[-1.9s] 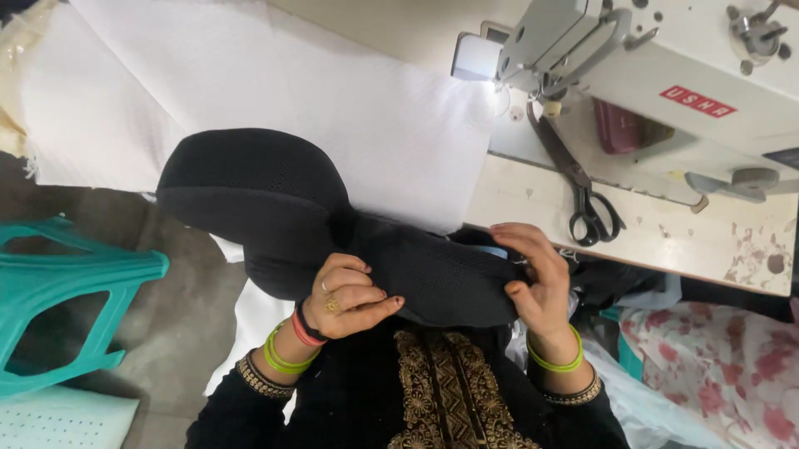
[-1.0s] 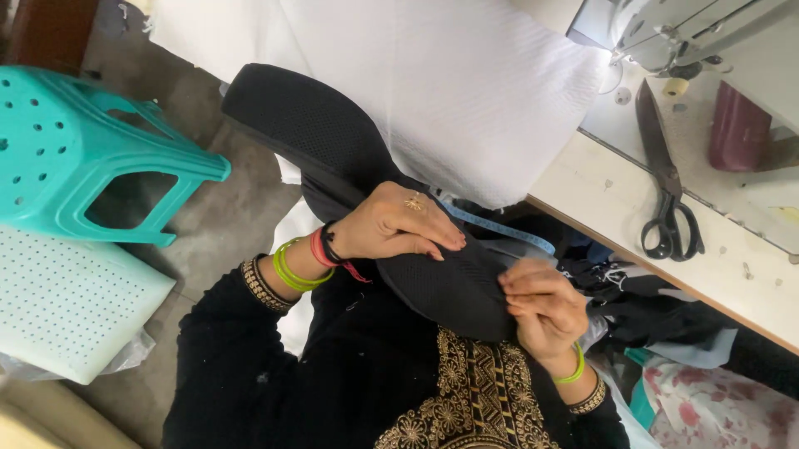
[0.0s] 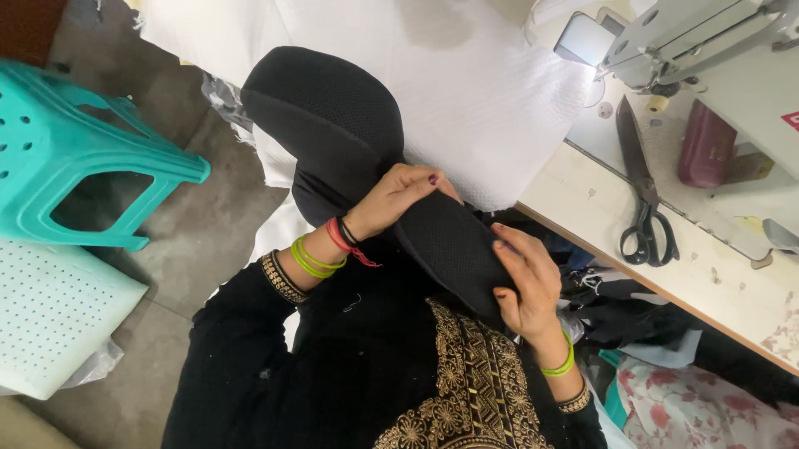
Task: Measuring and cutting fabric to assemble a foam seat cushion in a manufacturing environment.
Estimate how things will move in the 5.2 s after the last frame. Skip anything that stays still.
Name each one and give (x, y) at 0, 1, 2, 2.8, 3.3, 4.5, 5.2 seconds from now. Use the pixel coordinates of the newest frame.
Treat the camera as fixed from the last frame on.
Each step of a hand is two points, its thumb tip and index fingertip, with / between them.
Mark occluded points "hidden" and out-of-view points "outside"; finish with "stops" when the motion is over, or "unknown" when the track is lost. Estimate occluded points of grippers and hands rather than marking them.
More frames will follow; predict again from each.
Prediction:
black padded seat cushion: (387, 197) (409, 182) (419, 185) (456, 191) (450, 187) (444, 175) (438, 172)
small pink tailor's chalk: hidden (428, 59) hidden (634, 193) (659, 247) hidden hidden
left hand: (439, 182)/(455, 199) (449, 215)/(445, 168) (442, 215)/(430, 169) (470, 227)/(473, 206) (481, 225)/(485, 207) (541, 153)/(543, 146) (537, 152)/(540, 147)
right hand: (496, 284)/(503, 241) (520, 186)/(522, 166) (436, 74)/(436, 69) (635, 213)/(635, 211) (673, 250)/(666, 259) (628, 277)/(628, 268) (571, 256)/(597, 260)

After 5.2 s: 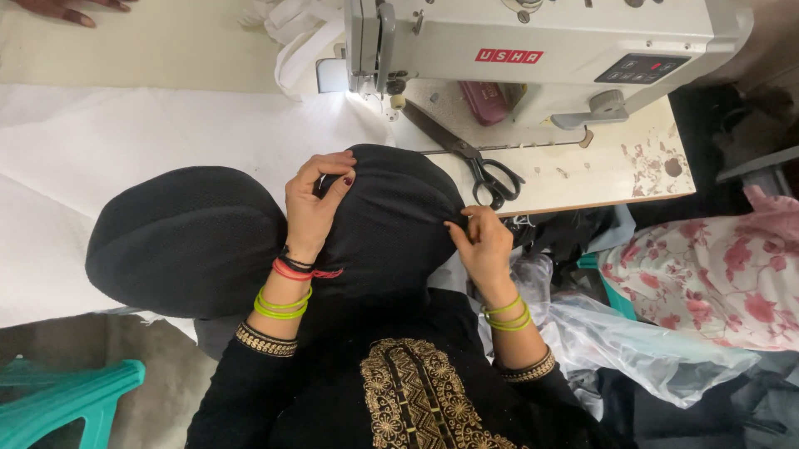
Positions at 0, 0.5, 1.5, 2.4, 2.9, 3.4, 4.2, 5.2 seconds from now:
black padded seat cushion: (293, 243) (295, 240) (297, 244) (305, 240) (307, 250) (317, 255) (312, 261) (309, 256)
small pink tailor's chalk: hidden hidden hidden hidden hidden (389, 288) (314, 277) (363, 241)
left hand: (352, 176)/(349, 171) (364, 181)/(362, 164) (374, 171)/(373, 155) (328, 201)/(325, 173) (339, 289)/(319, 265) (338, 291)/(318, 274) (332, 294)/(313, 271) (330, 293)/(321, 270)
right hand: (448, 224)/(465, 214) (459, 215)/(467, 211) (441, 187)/(449, 174) (428, 154)/(427, 152) (444, 256)/(446, 247) (394, 287)/(382, 286) (321, 273)/(313, 275) (368, 240)/(363, 234)

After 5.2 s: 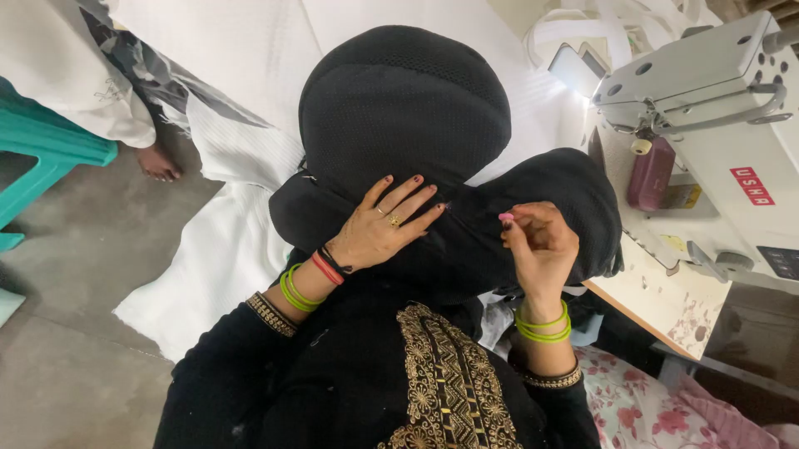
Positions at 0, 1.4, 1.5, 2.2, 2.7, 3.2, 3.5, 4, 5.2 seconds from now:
small pink tailor's chalk: (506, 218) (555, 176) (554, 175) (553, 191) (494, 246) (482, 225) (475, 213) (475, 215) hidden
left hand: (422, 231)/(439, 208) (446, 225)/(450, 203) (452, 220)/(448, 203) (437, 249)/(447, 226) (432, 245)/(447, 225) (429, 246)/(445, 227) (424, 245)/(443, 227) (426, 249)/(444, 227) (437, 215)/(450, 154)
right hand: (508, 220)/(514, 214) (557, 176)/(560, 168) (555, 175)/(558, 166) (554, 189)/(558, 185) (491, 245)/(484, 247) (475, 220)/(475, 210) (480, 214)/(482, 209) (476, 217)/(480, 209) (474, 217)/(453, 186)

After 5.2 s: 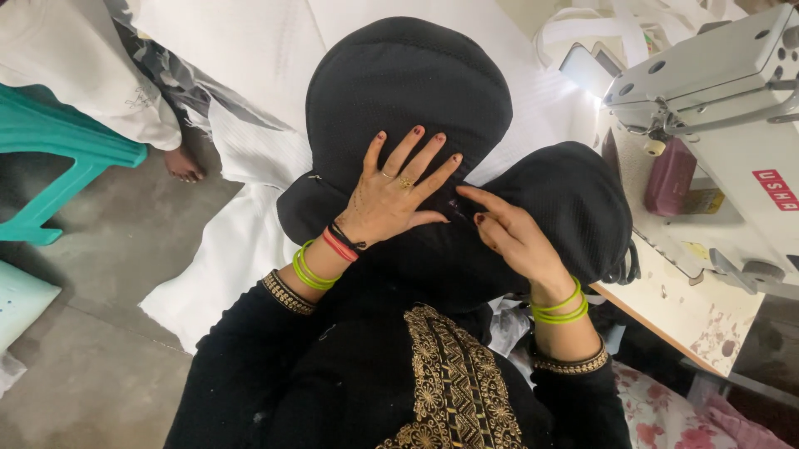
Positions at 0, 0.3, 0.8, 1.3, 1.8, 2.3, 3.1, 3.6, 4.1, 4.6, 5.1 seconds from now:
left hand: (445, 220)/(457, 159) (444, 220)/(457, 160) (444, 217)/(457, 158) (453, 223)/(462, 204) (451, 213)/(461, 206) (453, 216)/(454, 207) (452, 215)/(460, 192) (452, 217)/(457, 190) (456, 214)/(462, 195) (453, 206)/(461, 180) (444, 228)/(448, 204)
right hand: (481, 222)/(461, 192) (481, 222)/(458, 197) (483, 223)/(466, 204) (485, 225)/(482, 214) (480, 214)/(476, 205) (485, 210)/(480, 204) (498, 210)/(497, 196) (502, 216)/(504, 204) (489, 216)/(482, 187) (487, 248)/(496, 218) (464, 248)/(475, 219)

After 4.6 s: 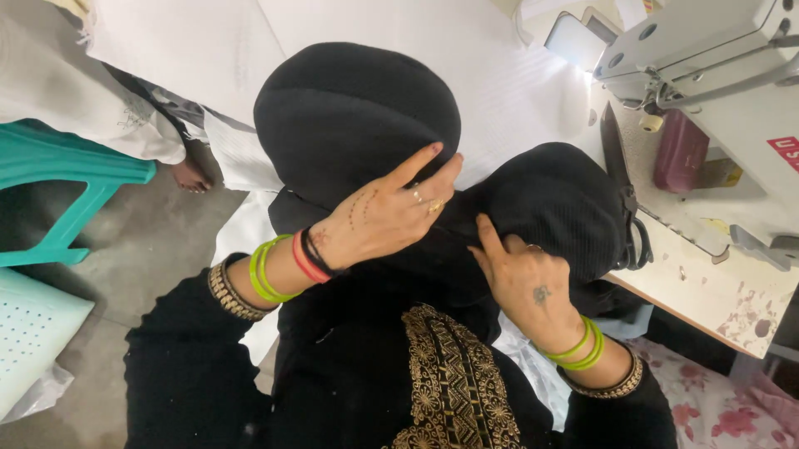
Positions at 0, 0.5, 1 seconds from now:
left hand: (428, 212)/(435, 184) (425, 234)/(428, 208) (423, 229)/(427, 210)
right hand: (473, 250)/(481, 218) (452, 250)/(461, 219) (479, 255)/(478, 226)

